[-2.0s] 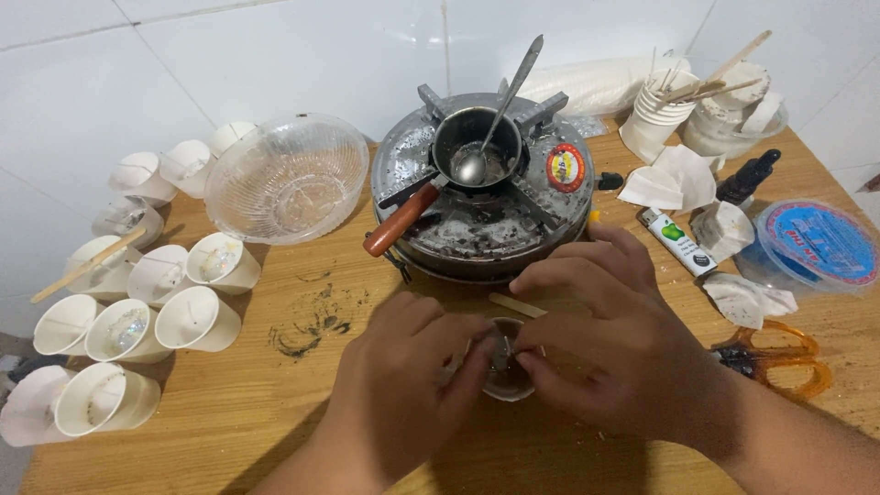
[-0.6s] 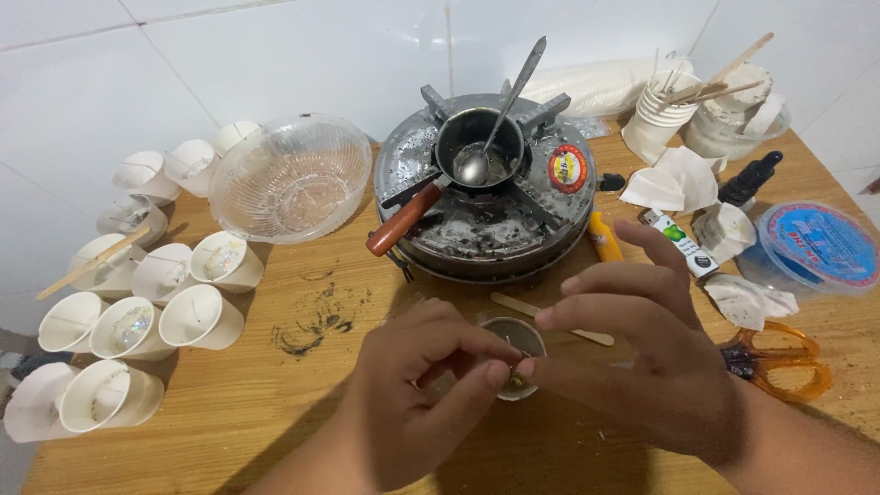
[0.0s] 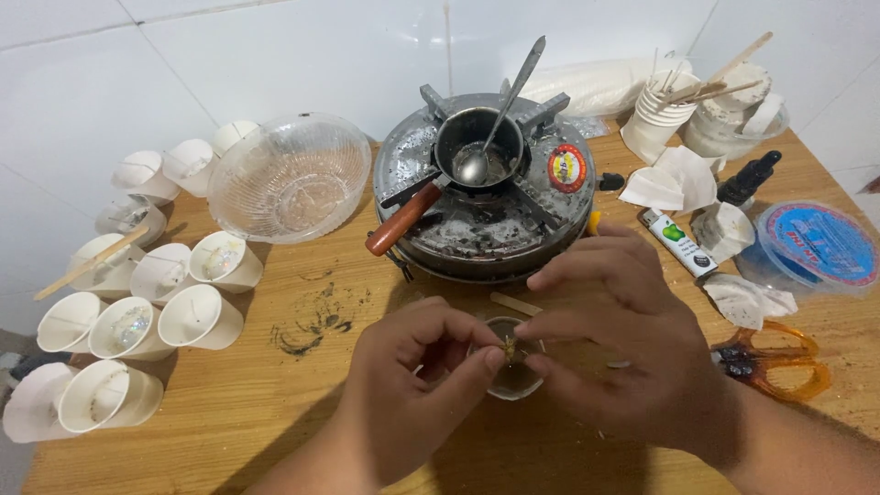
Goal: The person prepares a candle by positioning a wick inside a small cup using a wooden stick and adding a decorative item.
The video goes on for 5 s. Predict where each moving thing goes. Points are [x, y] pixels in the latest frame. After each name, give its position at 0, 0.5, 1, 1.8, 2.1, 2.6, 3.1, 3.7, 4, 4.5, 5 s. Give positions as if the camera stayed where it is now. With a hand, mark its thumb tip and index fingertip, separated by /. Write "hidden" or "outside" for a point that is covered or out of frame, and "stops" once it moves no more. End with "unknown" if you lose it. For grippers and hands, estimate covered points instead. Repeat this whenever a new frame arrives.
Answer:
left hand: [497, 352]/[497, 355] [504, 357]/[501, 361] [509, 359]/[506, 359] [504, 369]/[501, 368] [501, 359]/[498, 362] [490, 348]/[488, 352] [503, 351]/[500, 356] [510, 361]/[505, 365] [508, 365]/[502, 368] [495, 362]/[489, 366] [488, 345]/[482, 353]
right hand: [527, 352]/[523, 334] [530, 352]/[520, 342] [524, 350]/[521, 350] [520, 361]/[520, 367] [523, 356]/[522, 357] [520, 362]/[515, 366] [517, 352]/[518, 354] [519, 352]/[522, 358] [520, 356]/[519, 360] [528, 358]/[525, 357] [520, 360]/[527, 371]

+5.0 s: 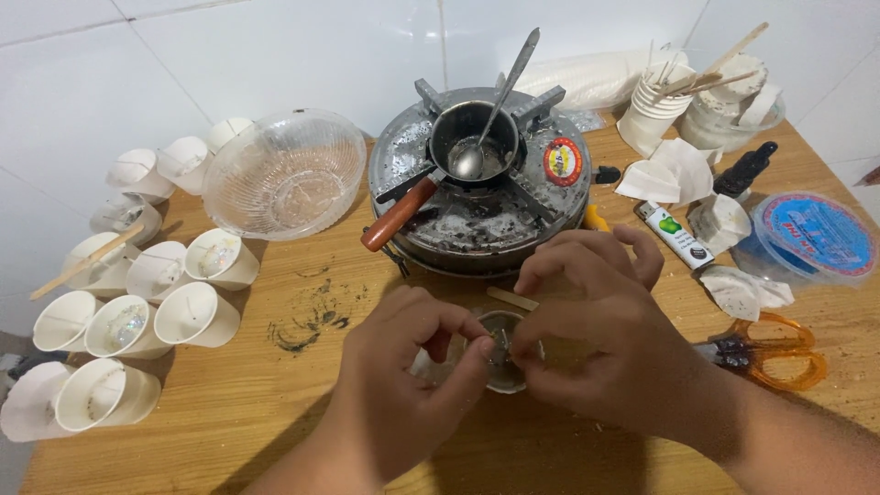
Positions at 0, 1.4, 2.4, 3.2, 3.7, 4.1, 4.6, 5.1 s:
small dried flower bud: [491, 340] [504, 335] [506, 347] [489, 332] [483, 325] [482, 323] [485, 319] [488, 319]
left hand: [484, 339]/[479, 347] [495, 339]/[495, 347] [496, 353]/[497, 356] [480, 337]/[477, 341] [474, 332]/[471, 335] [474, 327]/[472, 334] [472, 329]/[470, 332] [473, 326]/[477, 329]
right hand: [516, 354]/[523, 365] [511, 352]/[511, 341] [512, 360]/[511, 349] [526, 329]/[523, 332] [519, 315]/[510, 328] [503, 319]/[509, 327] [508, 317]/[492, 320] [503, 325]/[502, 318]

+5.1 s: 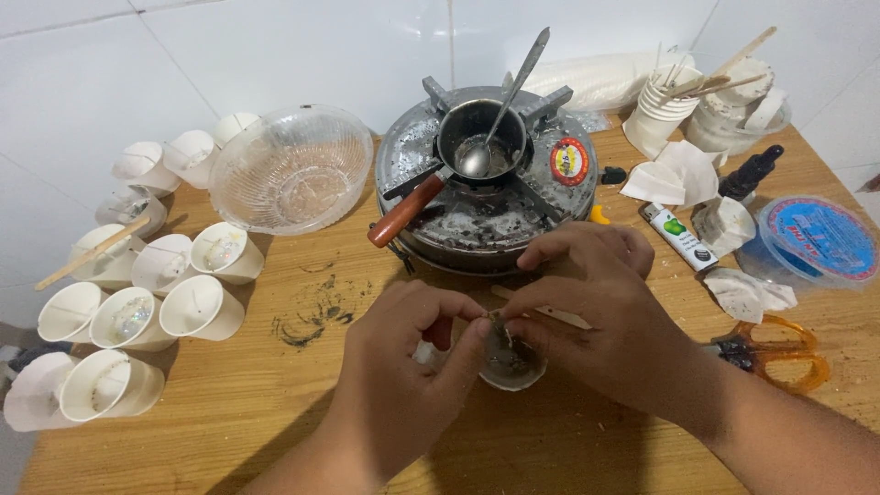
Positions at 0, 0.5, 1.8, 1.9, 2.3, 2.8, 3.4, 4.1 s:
left hand: [480, 322]/[484, 325] [498, 328]/[497, 329] [486, 322]/[483, 330] [477, 316]/[475, 324] [478, 317]/[475, 325] [477, 317]/[472, 324] [478, 318]/[475, 329] [496, 329]/[495, 338]
right hand: [510, 323]/[508, 315] [516, 328]/[510, 326] [518, 326]/[513, 325] [513, 314]/[511, 317] [508, 319]/[515, 318] [499, 329]/[491, 332] [507, 332]/[511, 350] [516, 318]/[517, 314]

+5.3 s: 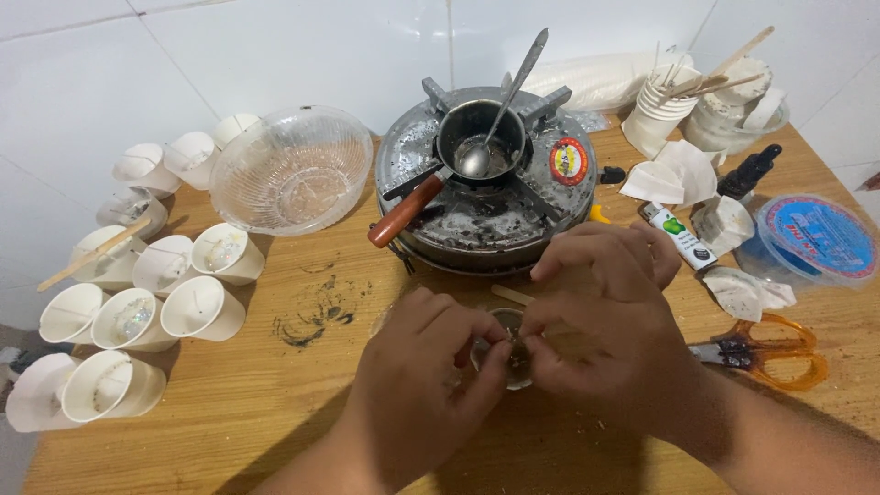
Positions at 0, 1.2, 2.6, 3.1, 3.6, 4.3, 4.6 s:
small dried flower bud: [509, 340] [494, 314] [516, 340] [513, 334] [467, 296] [492, 314] [501, 322]
left hand: [504, 341]/[495, 349] [483, 324]/[480, 331] [508, 341]/[499, 346] [503, 338]/[494, 346] [458, 302]/[456, 313] [481, 319]/[481, 322] [490, 327]/[490, 330]
right hand: [529, 330]/[536, 342] [518, 315]/[516, 309] [523, 326]/[529, 340] [527, 329]/[533, 339] [510, 319]/[508, 339] [510, 322]/[506, 312] [512, 320]/[512, 312]

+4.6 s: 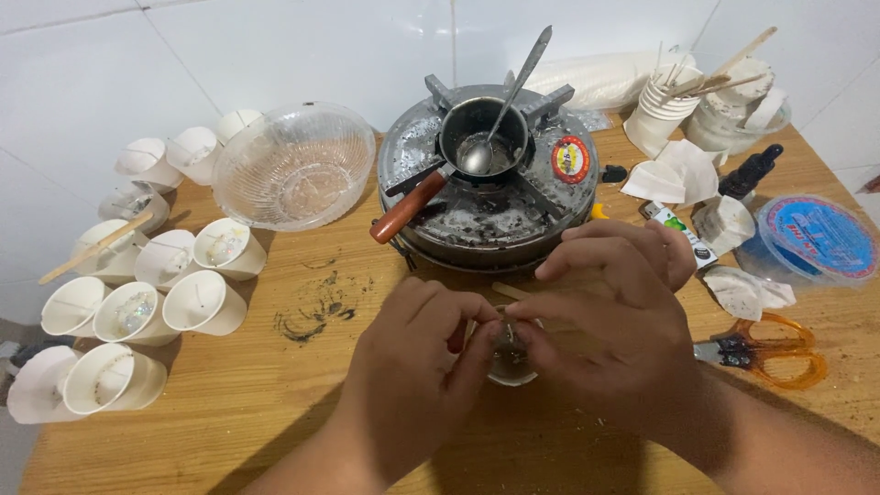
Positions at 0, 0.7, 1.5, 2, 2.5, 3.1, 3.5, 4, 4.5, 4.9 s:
small dried flower bud: [503, 318] [508, 332] [510, 334] [483, 311] [483, 311] [505, 324] [497, 315] [507, 322] [514, 331] [496, 320]
left hand: [492, 322]/[492, 326] [502, 327]/[490, 335] [501, 334]/[487, 347] [471, 314]/[469, 320] [473, 314]/[471, 322] [490, 322]/[486, 330] [479, 317]/[485, 321] [489, 323]/[489, 332] [503, 334]/[498, 340] [486, 322]/[484, 332]
right hand: [514, 316]/[514, 308] [514, 311]/[512, 326] [525, 319]/[525, 327] [510, 341]/[516, 346] [515, 342]/[515, 352] [528, 318]/[515, 299] [523, 319]/[522, 284] [519, 318]/[518, 316] [519, 314]/[526, 332] [530, 312]/[530, 322]

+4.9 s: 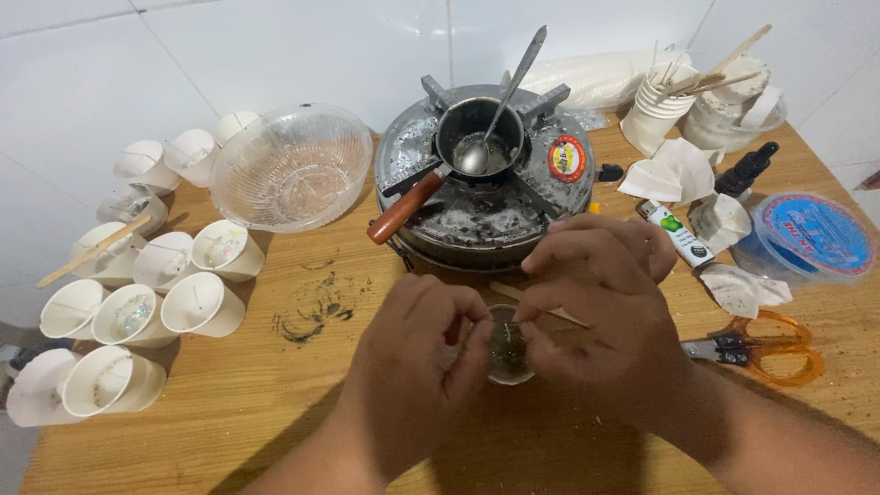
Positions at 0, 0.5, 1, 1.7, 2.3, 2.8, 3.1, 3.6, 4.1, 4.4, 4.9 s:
small dried flower bud: [492, 319] [475, 301] [479, 305] [463, 290] [485, 317] [497, 328] [500, 327] [492, 324] [498, 331] [501, 334] hidden
left hand: [483, 321]/[480, 331] [467, 307]/[467, 315] [468, 306]/[466, 318] [452, 294]/[450, 309] [482, 323]/[475, 343] [494, 331]/[490, 352] [493, 332]/[489, 352] [485, 320]/[465, 334] [489, 332]/[477, 336] [485, 331]/[474, 341] [461, 318]/[458, 318]
right hand: [526, 311]/[526, 321] [496, 304]/[500, 307] [486, 318]/[501, 317] [492, 329]/[499, 319] [505, 323]/[509, 312] [502, 326]/[507, 326] [497, 326]/[515, 329] [508, 315]/[502, 332] [518, 313]/[501, 337] [526, 320]/[521, 339] [538, 303]/[549, 317]

